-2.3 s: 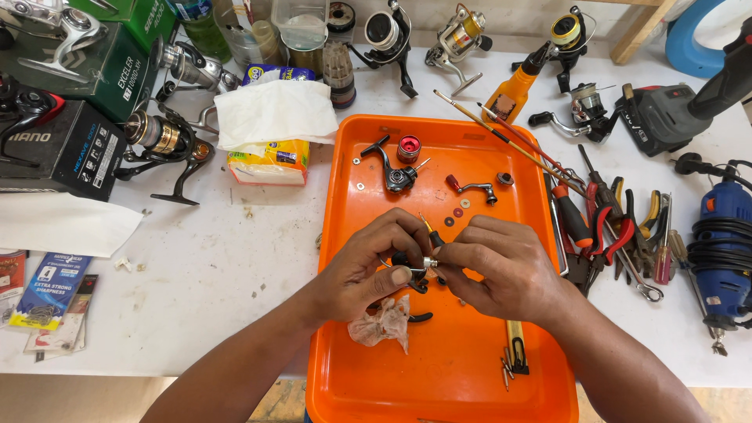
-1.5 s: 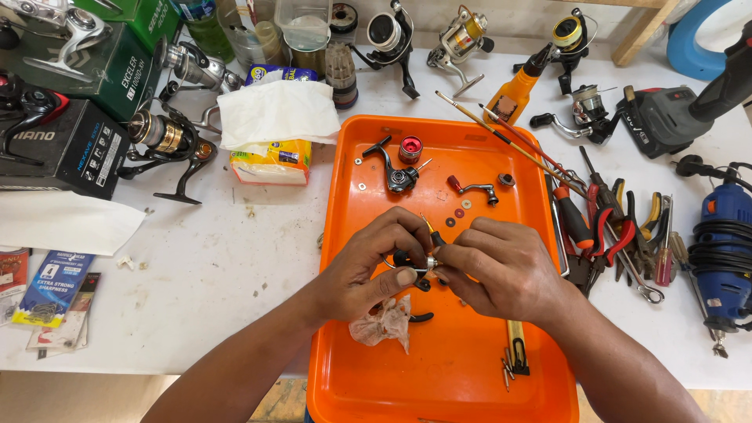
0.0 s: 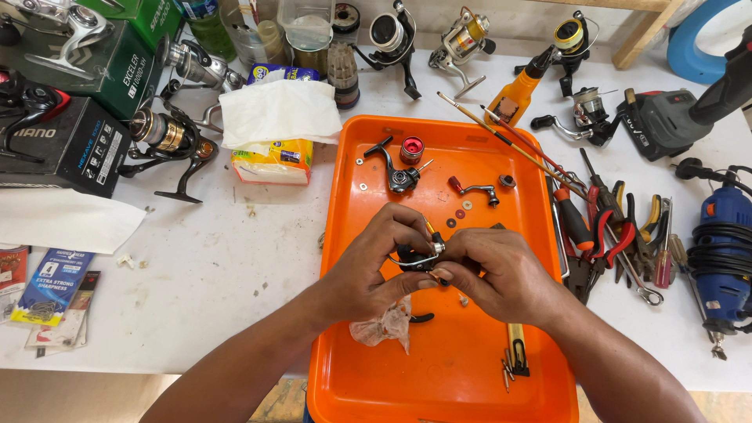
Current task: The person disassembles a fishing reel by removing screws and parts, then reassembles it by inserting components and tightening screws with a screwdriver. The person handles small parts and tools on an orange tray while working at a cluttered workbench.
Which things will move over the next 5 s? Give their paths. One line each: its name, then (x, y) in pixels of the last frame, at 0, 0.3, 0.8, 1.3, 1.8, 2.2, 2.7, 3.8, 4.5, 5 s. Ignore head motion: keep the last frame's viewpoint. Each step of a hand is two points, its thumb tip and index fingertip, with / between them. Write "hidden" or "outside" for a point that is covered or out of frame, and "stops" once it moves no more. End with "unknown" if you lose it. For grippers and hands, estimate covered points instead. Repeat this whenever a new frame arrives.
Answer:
black reel rotor with silver bail wire: (419, 255) (420, 257) (421, 251) (424, 254) (420, 250) (424, 251) (425, 252) (416, 237) (405, 227) (410, 237)
screwdriver with black handle and gold collar: (437, 240) (437, 240) (437, 240) (437, 240) (437, 240) (437, 240) (437, 240) (437, 240) (440, 256) (446, 253)
left hand: (432, 280)/(431, 248) (436, 285)/(430, 254) (413, 258)/(422, 256) (433, 276)/(415, 255) (420, 263)/(428, 224) (420, 270)/(434, 234) (416, 258)/(432, 231) (420, 250)/(426, 213) (404, 235)/(414, 212) (408, 239)/(420, 224)
right hand: (437, 264)/(438, 270) (441, 259)/(438, 255) (443, 262)/(436, 254) (450, 260)/(443, 249) (436, 264)/(434, 253) (444, 254)/(440, 244) (445, 256)/(439, 246) (479, 212)/(467, 203) (444, 238)/(451, 238) (444, 253)/(454, 247)

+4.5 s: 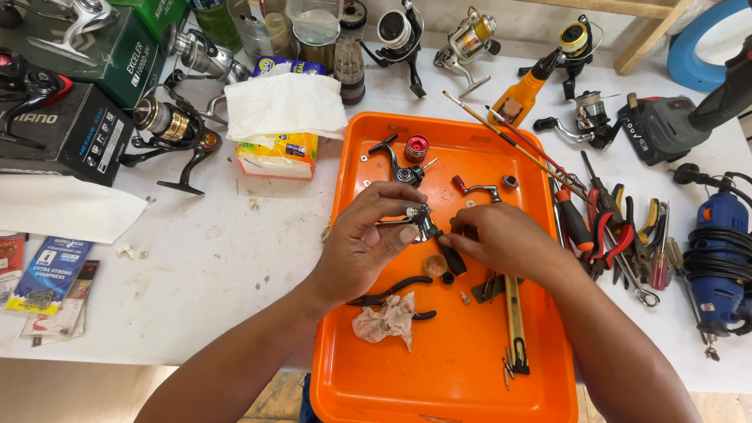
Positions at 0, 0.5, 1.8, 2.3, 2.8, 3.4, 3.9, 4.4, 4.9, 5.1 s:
screwdriver with black handle and gold collar: (448, 251) (452, 250) (494, 220) (492, 221) (492, 224) (485, 221) (473, 219) (481, 224) stops
left hand: (413, 229)/(423, 208) (417, 234)/(428, 219) (412, 224)/(420, 215) (412, 226)/(422, 216) (410, 228)/(421, 221) (414, 227)/(423, 218) (413, 233)/(422, 216) (419, 237)/(425, 218) (425, 240)/(434, 228) (425, 243)/(431, 231)
right hand: (449, 235)/(455, 236) (447, 251)/(456, 245) (500, 234)/(489, 211) (493, 235)/(484, 214) (491, 237)/(483, 215) (484, 231)/(482, 211) (483, 222)/(470, 205) (484, 236)/(485, 208) (491, 232)/(497, 207) (484, 215)/(482, 207)

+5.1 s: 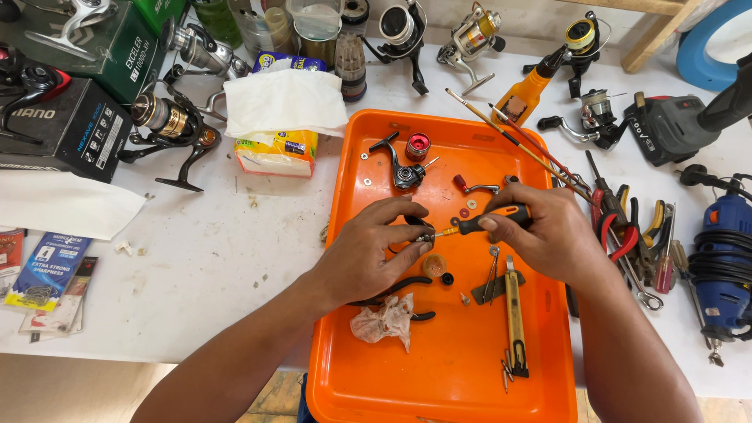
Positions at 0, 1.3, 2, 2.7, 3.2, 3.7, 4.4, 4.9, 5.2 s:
right hand: (486, 217)/(484, 209) (503, 195)/(486, 228) (498, 195)/(478, 207) (500, 206)/(485, 201) (490, 200)/(481, 208) (493, 206)/(497, 232) (497, 206)/(485, 202) (493, 201)/(494, 229) (493, 207)/(485, 206)

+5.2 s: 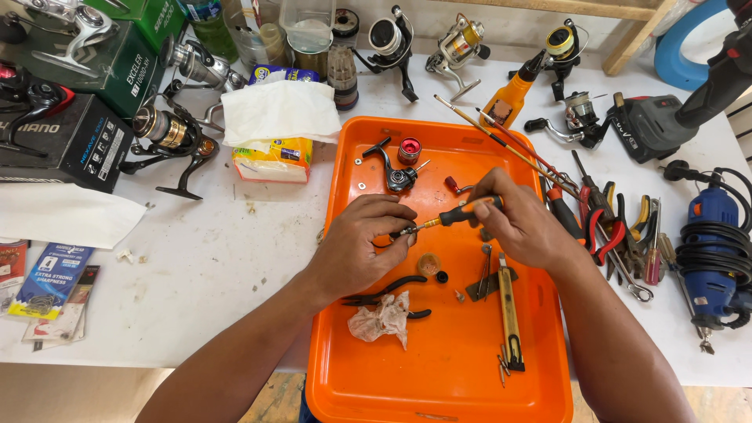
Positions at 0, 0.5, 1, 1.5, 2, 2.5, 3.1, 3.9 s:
right hand: (480, 202)/(473, 203) (486, 196)/(477, 220) (486, 203)/(486, 230) (494, 204)/(483, 224) (487, 205)/(482, 233) (471, 212)/(462, 219) (455, 228)/(447, 211) (482, 197)/(462, 198)

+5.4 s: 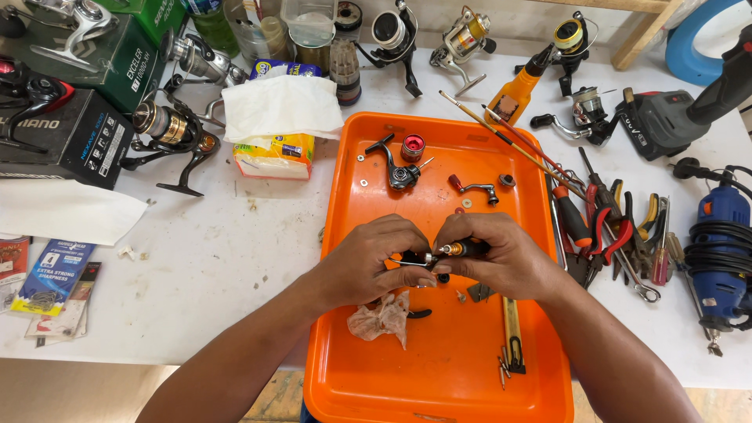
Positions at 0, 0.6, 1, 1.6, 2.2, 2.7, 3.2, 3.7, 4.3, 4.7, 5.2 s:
black reel rotor with silver bail wire: (415, 258) (416, 259) (417, 260) (416, 260) (399, 229) (410, 261) (415, 272) (462, 218) (520, 161) (518, 173) (505, 182)
screwdriver with black handle and gold collar: (465, 248) (464, 248) (467, 249) (466, 249) (462, 240) (457, 269) stops
left hand: (434, 279)/(427, 261) (435, 279)/(427, 261) (435, 280)/(426, 262) (435, 280)/(426, 261) (397, 219)/(397, 181) (421, 272)/(409, 177) (433, 294)/(417, 184) (397, 202)/(400, 219) (423, 194)/(412, 155) (410, 186)/(400, 150) (397, 195)/(397, 165)
right hand: (436, 265)/(432, 248) (437, 264)/(436, 249) (437, 265)/(435, 250) (439, 266)/(440, 253) (450, 248)/(456, 236) (434, 288)/(422, 219) (413, 315)/(395, 262) (445, 259)/(445, 209) (494, 185)/(517, 147) (492, 188)/(517, 152) (480, 195)/(507, 161)

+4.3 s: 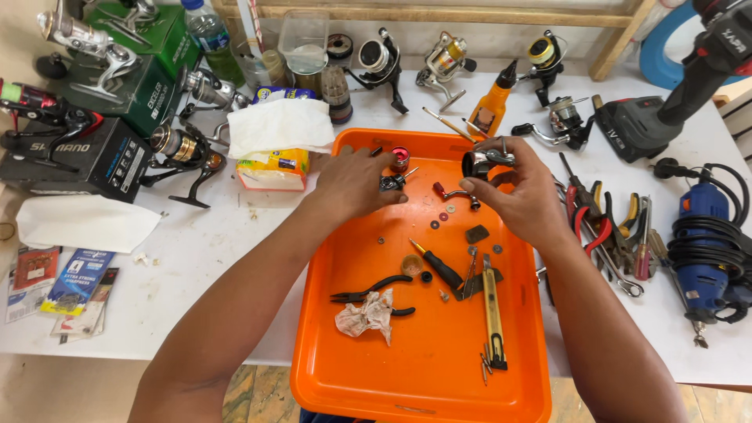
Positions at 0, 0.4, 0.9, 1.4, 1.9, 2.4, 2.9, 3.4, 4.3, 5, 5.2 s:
black reel rotor with silver bail wire: (485, 162) (482, 172) (471, 181) (468, 178) (452, 192) (433, 208) (421, 218) (416, 230) (418, 231) (431, 210) (428, 211)
black reel body with foot and shaft: (391, 181) (394, 181) (379, 181) (384, 185) (394, 195) (399, 206) (394, 205) (398, 211) (397, 216) stops
left hand: (404, 197)/(394, 163) (395, 193)/(385, 160) (383, 200)/(382, 174) (395, 208)/(389, 163) (399, 215)/(398, 177) (405, 222)/(408, 190) (404, 216)/(403, 193) (399, 225)/(408, 205) (405, 224)/(407, 209) (402, 223)/(406, 206) (410, 238)/(407, 209)
right hand: (463, 184)/(483, 150) (460, 187)/(479, 153) (450, 194)/(471, 162) (463, 197)/(458, 166) (449, 223)/(443, 184) (419, 233)/(431, 195) (417, 256)/(442, 203) (404, 264)/(411, 197) (422, 249)/(410, 219) (429, 220)/(432, 219) (429, 210)/(433, 231)

